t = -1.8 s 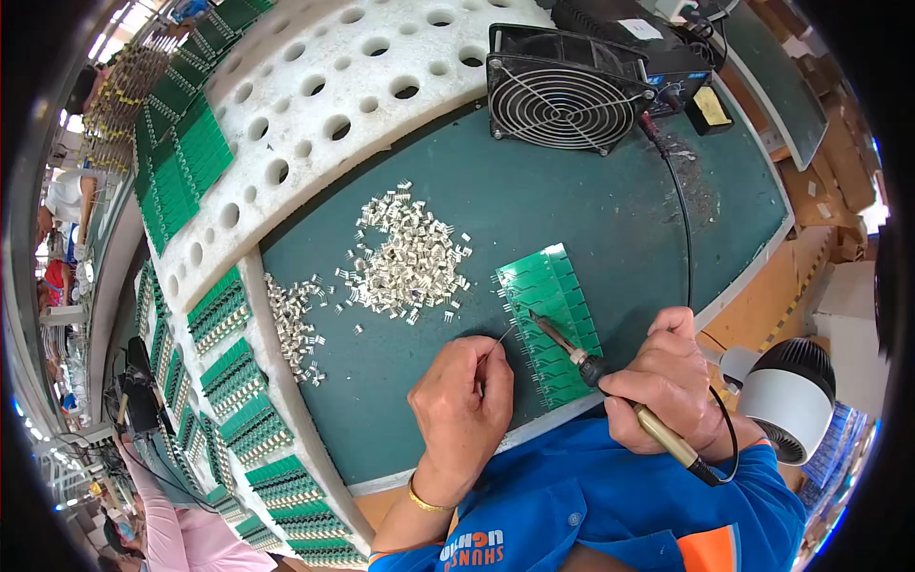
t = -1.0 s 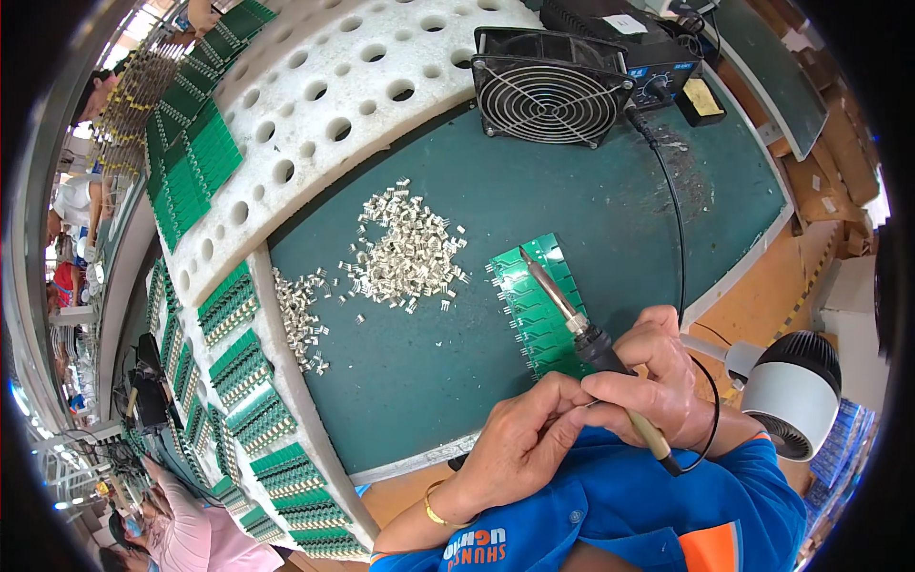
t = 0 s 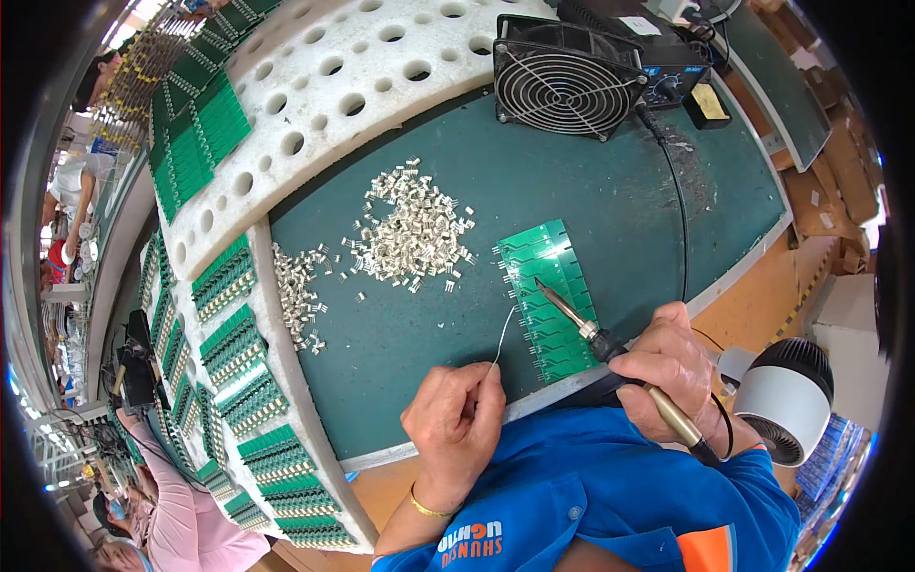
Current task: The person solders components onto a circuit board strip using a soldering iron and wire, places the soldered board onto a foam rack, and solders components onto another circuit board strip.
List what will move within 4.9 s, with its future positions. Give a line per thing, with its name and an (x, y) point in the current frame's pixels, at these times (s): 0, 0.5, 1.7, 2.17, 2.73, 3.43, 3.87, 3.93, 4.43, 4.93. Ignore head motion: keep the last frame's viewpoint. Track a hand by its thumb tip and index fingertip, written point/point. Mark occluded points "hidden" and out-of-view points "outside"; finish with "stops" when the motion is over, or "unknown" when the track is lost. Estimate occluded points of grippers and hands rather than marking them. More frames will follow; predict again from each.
soldering iron: (626, 366) (621, 377) (615, 376) (615, 379) (613, 379) (617, 384) stops
solder wire: (502, 340) (510, 338) (517, 337) stops
left hand: (489, 369)/(489, 372) (499, 363)/(499, 364) (506, 364)/(506, 364) (512, 359)/(510, 360) (514, 356)/(513, 356) (515, 357)/(514, 357) stops
right hand: (609, 394)/(615, 364) (604, 379)/(610, 370) (600, 375)/(601, 369) (599, 379)/(600, 371) (597, 381)/(599, 371) (601, 382)/(603, 374) (600, 387)/(602, 379) (600, 387)/(601, 379) (602, 388)/(603, 380) (608, 380)/(608, 373)

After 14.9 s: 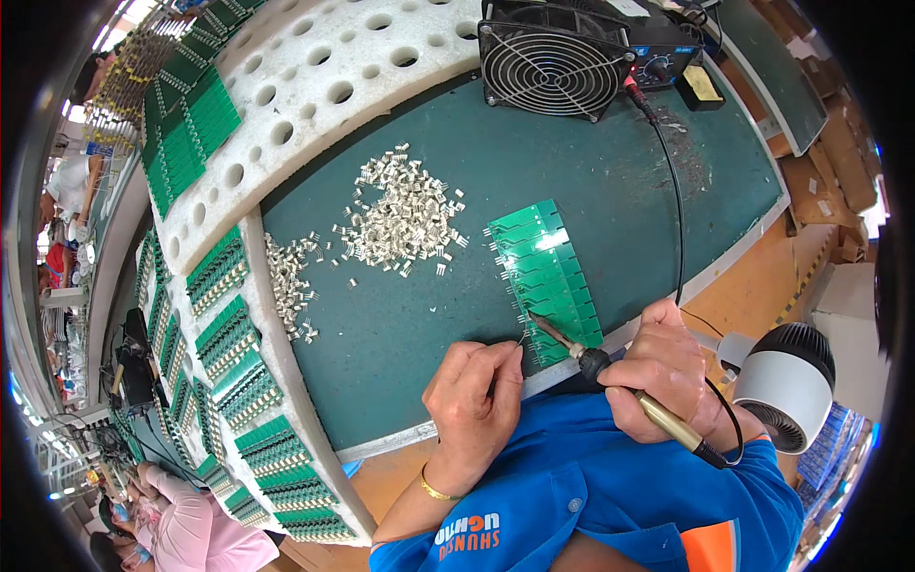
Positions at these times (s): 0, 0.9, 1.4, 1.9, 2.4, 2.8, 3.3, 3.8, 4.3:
right hand: (607, 382)/(608, 377) (608, 383)/(607, 379) (608, 388)/(608, 386) (606, 393)/(607, 393) stops

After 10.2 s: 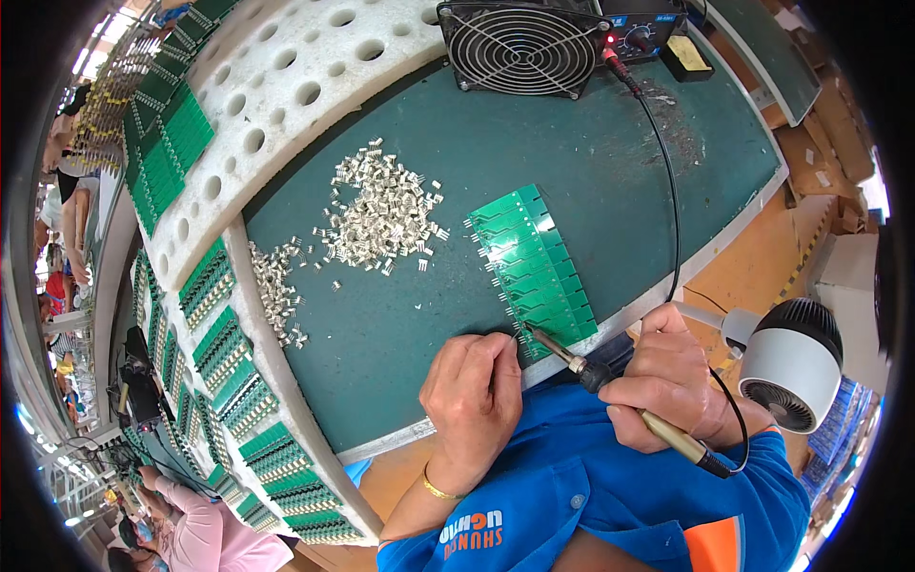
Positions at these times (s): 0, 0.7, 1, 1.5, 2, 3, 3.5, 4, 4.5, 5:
soldering iron: (620, 396) (629, 400) (626, 399) (631, 391) (638, 385) (629, 399) (628, 398) (627, 398) (627, 400) (626, 407)
solder wire: (516, 335) (518, 339) (518, 338) (479, 352) (474, 356) (516, 351) (517, 350) (523, 352) stops
left hand: (505, 343)/(504, 342) (507, 346)/(506, 345) (506, 345)/(505, 344) (475, 363)/(467, 360) (467, 372)/(461, 364) (506, 359)/(502, 357) (507, 360)/(505, 356) (514, 365)/(511, 360) stops
right hand: (609, 396)/(610, 395) (619, 396)/(617, 399) (616, 397)/(615, 398) (621, 389)/(622, 390) (627, 387)/(627, 385) (616, 396)/(619, 398) (615, 396)/(617, 397) (615, 395)/(616, 398) (617, 402)/(614, 399) (614, 407)/(616, 407)

